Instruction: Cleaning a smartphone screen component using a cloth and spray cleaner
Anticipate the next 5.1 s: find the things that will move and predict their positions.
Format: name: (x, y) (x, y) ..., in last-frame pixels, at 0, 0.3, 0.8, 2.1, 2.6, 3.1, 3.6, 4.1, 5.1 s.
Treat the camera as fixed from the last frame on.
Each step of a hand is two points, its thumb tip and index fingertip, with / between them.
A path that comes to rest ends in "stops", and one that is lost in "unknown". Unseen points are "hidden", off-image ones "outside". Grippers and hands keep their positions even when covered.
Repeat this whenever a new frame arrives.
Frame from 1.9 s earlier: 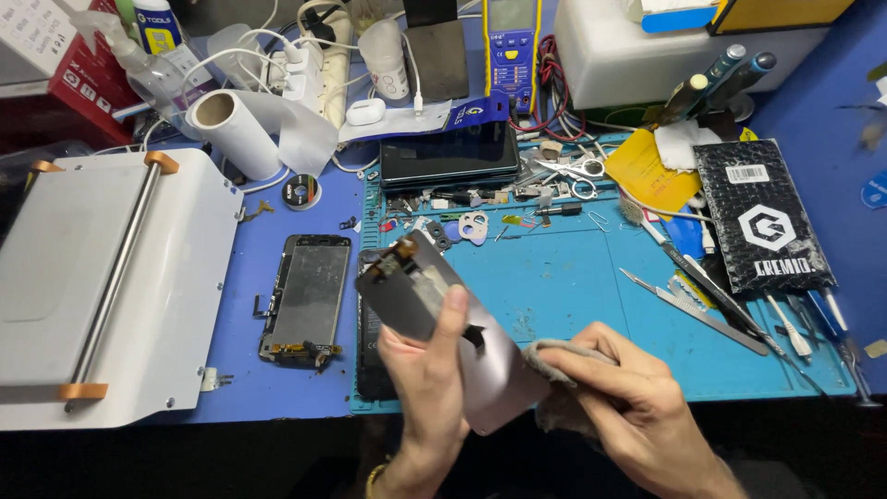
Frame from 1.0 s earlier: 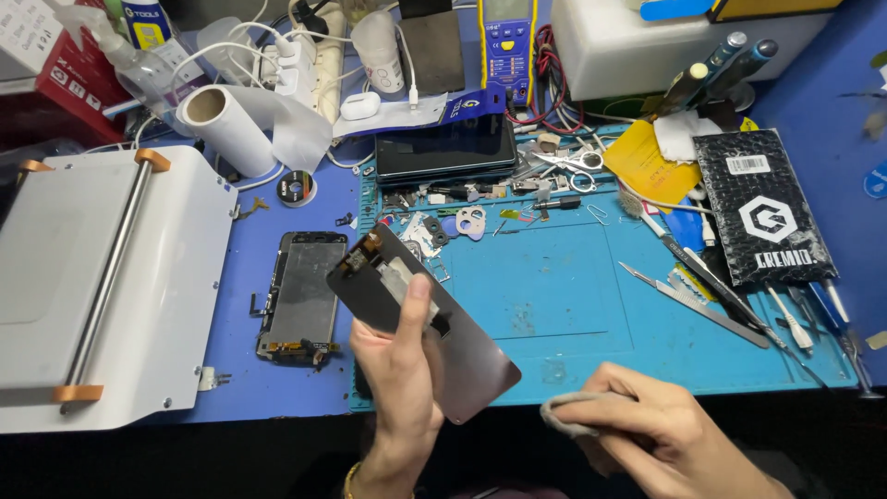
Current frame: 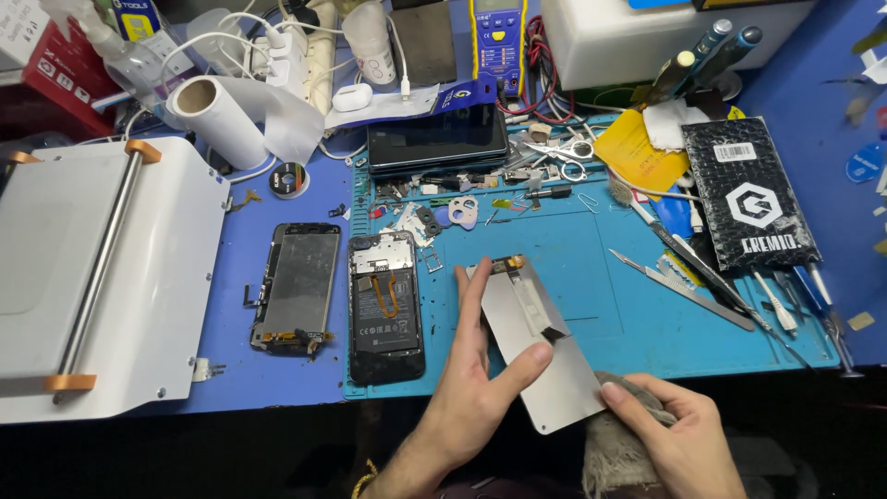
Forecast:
gray cleaning cloth: (619, 441) (708, 422) outside outside outside outside outside outside (226, 493)
clear spray bottle: (139, 67) (139, 67) (139, 67) hidden hidden (360, 217) outside outside hidden
left hand: (542, 343)/(481, 258) (525, 351)/(494, 274) outside outside outside/(195, 470) outside/(216, 496) outside outside/(197, 492) outside/(235, 455)
right hand: (606, 391)/(596, 391) (710, 382)/(715, 373) outside unknown

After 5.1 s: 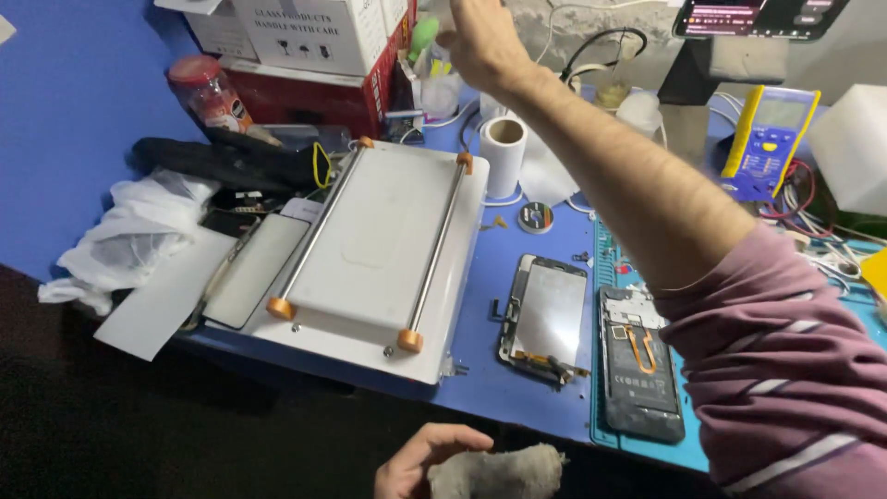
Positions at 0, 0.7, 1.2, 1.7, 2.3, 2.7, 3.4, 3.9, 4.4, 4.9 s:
phone screen panel with silver back: (806, 430) (806, 430) (806, 430) (806, 430) (806, 430) (806, 430) outside (800, 394) (781, 377) (780, 387)
gray cleaning cloth: (496, 475) (501, 464) outside outside outside outside outside outside outside outside
left hand: (471, 469)/(491, 441) (454, 457)/(481, 428) outside/(554, 425) outside outside outside outside (873, 379)/(848, 366) (860, 366)/(847, 380) (858, 386)/(850, 391)

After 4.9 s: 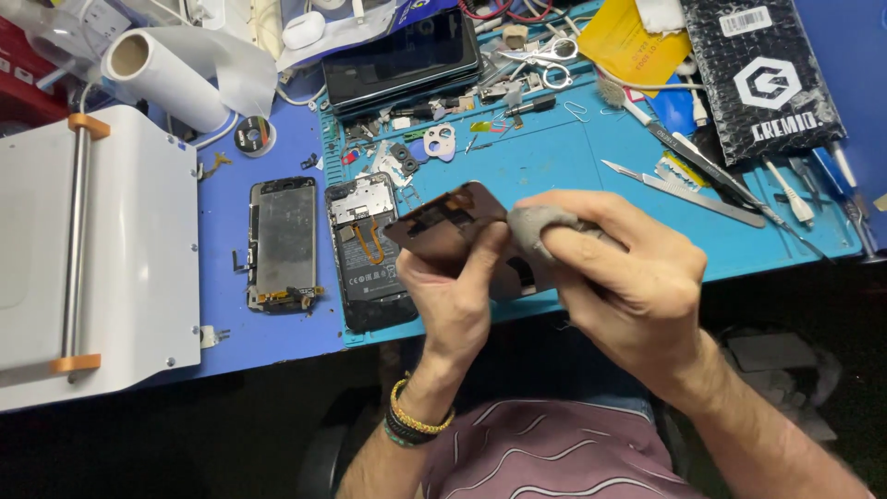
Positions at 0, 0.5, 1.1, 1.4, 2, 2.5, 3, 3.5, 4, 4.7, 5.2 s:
phone screen panel with silver back: (471, 243) (464, 242) (463, 241) (458, 245) (454, 241) (445, 237) (449, 236) (443, 237) (444, 241) (446, 250) (449, 252)
gray cleaning cloth: (543, 231) (552, 249) (536, 230) (555, 250) (571, 260) (568, 265) (543, 245) (598, 277) (539, 254) (591, 292) (540, 254)
left hand: (500, 225)/(501, 231) (483, 220)/(481, 222) (480, 219)/(479, 219) (462, 219)/(472, 243) (449, 216)/(452, 224) (462, 211)/(468, 221) (479, 214)/(469, 251) (469, 215)/(467, 226) (476, 220)/(464, 234) (471, 230)/(464, 251) (486, 232)/(472, 275)
right hand: (546, 234)/(539, 243) (559, 247)/(540, 253) (550, 237)/(532, 234) (565, 256)/(547, 251) (577, 265)/(563, 259) (567, 265)/(560, 260) (553, 244)/(535, 240) (620, 276)/(593, 269) (558, 256)/(532, 251) (604, 285)/(585, 278) (561, 260)/(535, 254)

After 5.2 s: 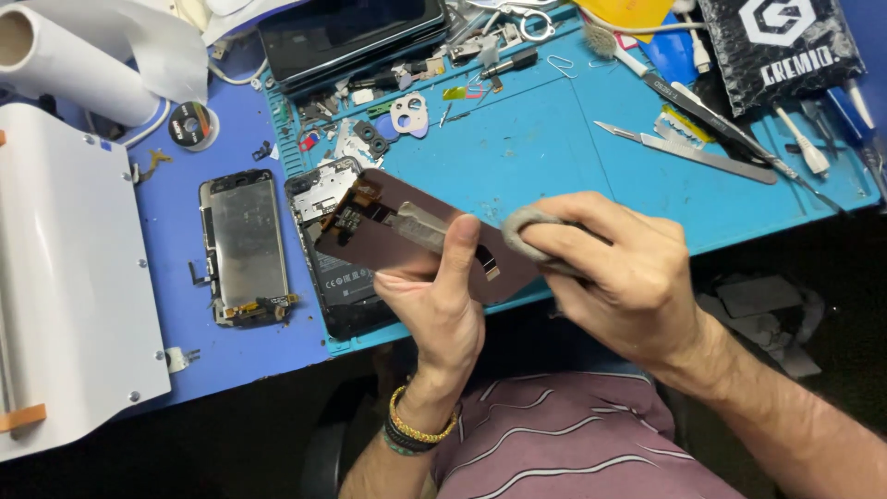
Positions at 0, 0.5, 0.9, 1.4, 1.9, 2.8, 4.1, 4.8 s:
phone screen panel with silver back: (430, 241) (431, 235) (451, 229) (490, 237) (488, 235) (482, 248) (451, 240) (479, 242)
gray cleaning cloth: (532, 236) (527, 228) (521, 212) (588, 163) (573, 212) (579, 228) (572, 252) (562, 195)
left hand: (470, 216)/(458, 266) (461, 213)/(448, 261) (493, 213)/(474, 235) (515, 227)/(483, 167) (482, 174)/(462, 169) (491, 197)/(458, 187) (423, 181)/(396, 180) (484, 192)/(453, 188)
right hand: (555, 239)/(527, 237) (518, 228)/(521, 231) (510, 217)/(519, 216) (534, 172)/(576, 149) (551, 212)/(574, 220) (551, 229)/(583, 232) (570, 249)/(567, 242) (538, 200)/(561, 195)

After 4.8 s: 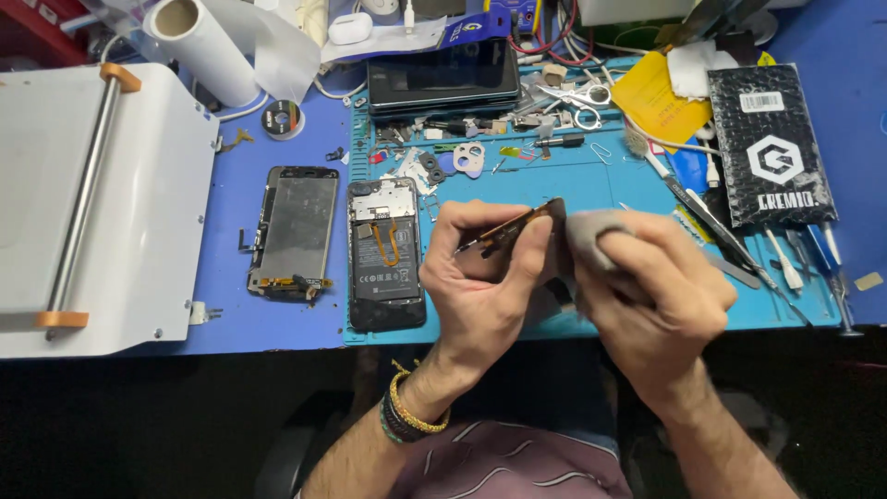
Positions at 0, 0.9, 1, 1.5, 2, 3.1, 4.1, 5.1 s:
phone screen panel with silver back: (527, 266) (524, 278) (526, 312) (528, 342) (519, 339) (517, 339) (467, 252) (442, 238)
gray cleaning cloth: (599, 247) (650, 282) (667, 252) (563, 237) (554, 237) (533, 242) (497, 304) (556, 302)
left hand: (541, 227)/(516, 219) (459, 212)/(573, 212) (465, 223)/(548, 179) (497, 245)/(593, 289) (483, 245)/(536, 187) (473, 235)/(533, 180) (407, 232)/(458, 150) (319, 234)/(388, 131)
right hand: (578, 246)/(598, 246) (658, 273)/(662, 273) (701, 252)/(676, 265) (564, 260)/(568, 269) (558, 245)/(551, 260) (527, 280)/(537, 273) (505, 322)/(481, 310) (555, 319)/(533, 307)

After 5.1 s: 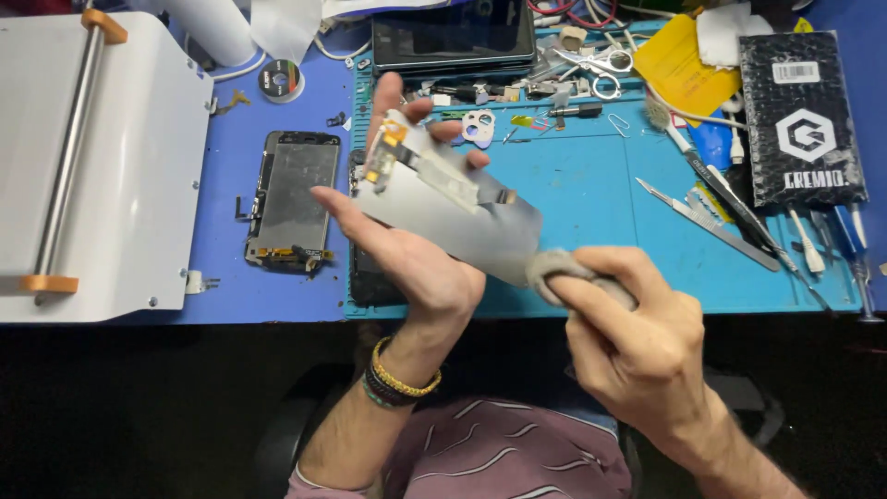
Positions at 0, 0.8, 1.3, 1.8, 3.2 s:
phone screen panel with silver back: (448, 205) (450, 220) (558, 230) (650, 227) (509, 222)
gray cleaning cloth: (565, 277) (594, 284) (618, 322) (684, 328) (535, 194)
left hand: (317, 195)/(393, 87) (293, 210)/(347, 108) (474, 223)/(486, 156) (649, 308)/(639, 156) (458, 200)/(529, 149)
right hand: (564, 295)/(541, 282) (559, 303)/(575, 278) (645, 262)/(621, 257) (677, 247)/(671, 264) (436, 352)/(479, 209)

